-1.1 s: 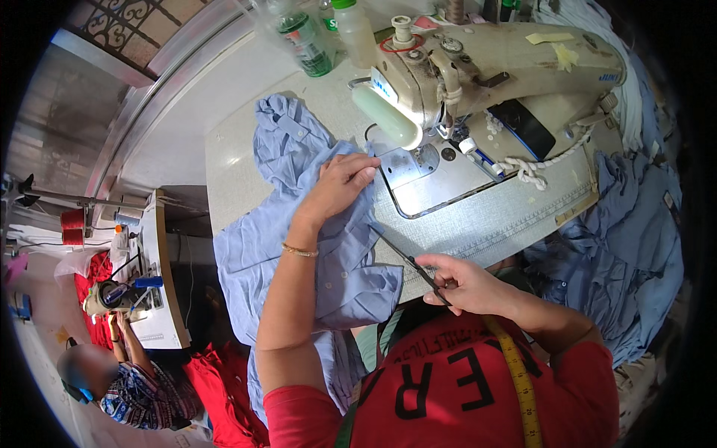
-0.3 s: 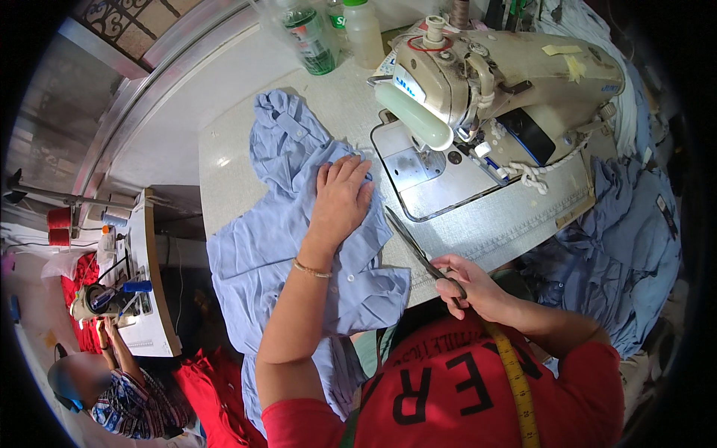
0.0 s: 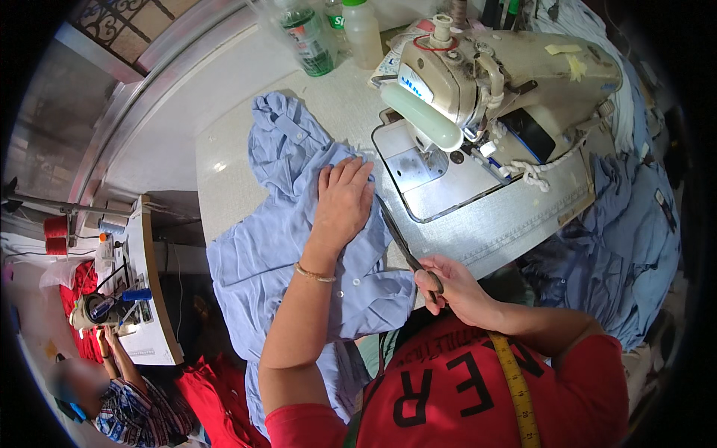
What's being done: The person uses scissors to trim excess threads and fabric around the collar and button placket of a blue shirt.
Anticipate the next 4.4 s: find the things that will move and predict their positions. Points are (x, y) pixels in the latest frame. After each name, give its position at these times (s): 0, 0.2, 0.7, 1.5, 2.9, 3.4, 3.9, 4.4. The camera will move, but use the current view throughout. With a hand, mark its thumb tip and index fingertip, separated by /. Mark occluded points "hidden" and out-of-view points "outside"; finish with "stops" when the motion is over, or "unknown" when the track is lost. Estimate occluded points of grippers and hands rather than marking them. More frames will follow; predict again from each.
black scissors: (414, 263) (411, 260) (411, 261) (410, 261) (478, 230) (507, 186) stops
light blue button shirt: (296, 230) (296, 230) (295, 230) (295, 230) (300, 237) (304, 250) (311, 254) (313, 265)
right hand: (417, 276)/(411, 275) (410, 273)/(409, 276) (410, 273)/(408, 269) (407, 271)/(408, 268) (485, 262)/(485, 240) (489, 222)/(482, 189) (466, 297)/(460, 282) (419, 238)/(418, 232)

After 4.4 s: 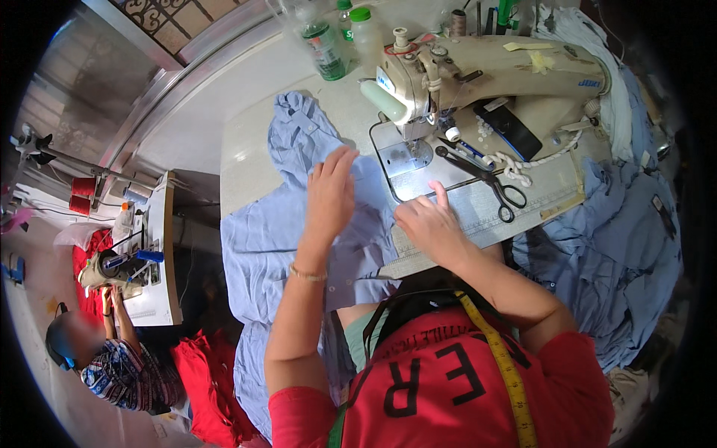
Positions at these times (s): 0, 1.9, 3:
light blue button shirt: (307, 233) (327, 230) (330, 225)
left hand: (352, 180)/(356, 159) (260, 280)/(253, 279) (407, 195)/(406, 182)
right hand: (403, 220)/(403, 215) (414, 195)/(409, 175) (407, 217)/(403, 162)

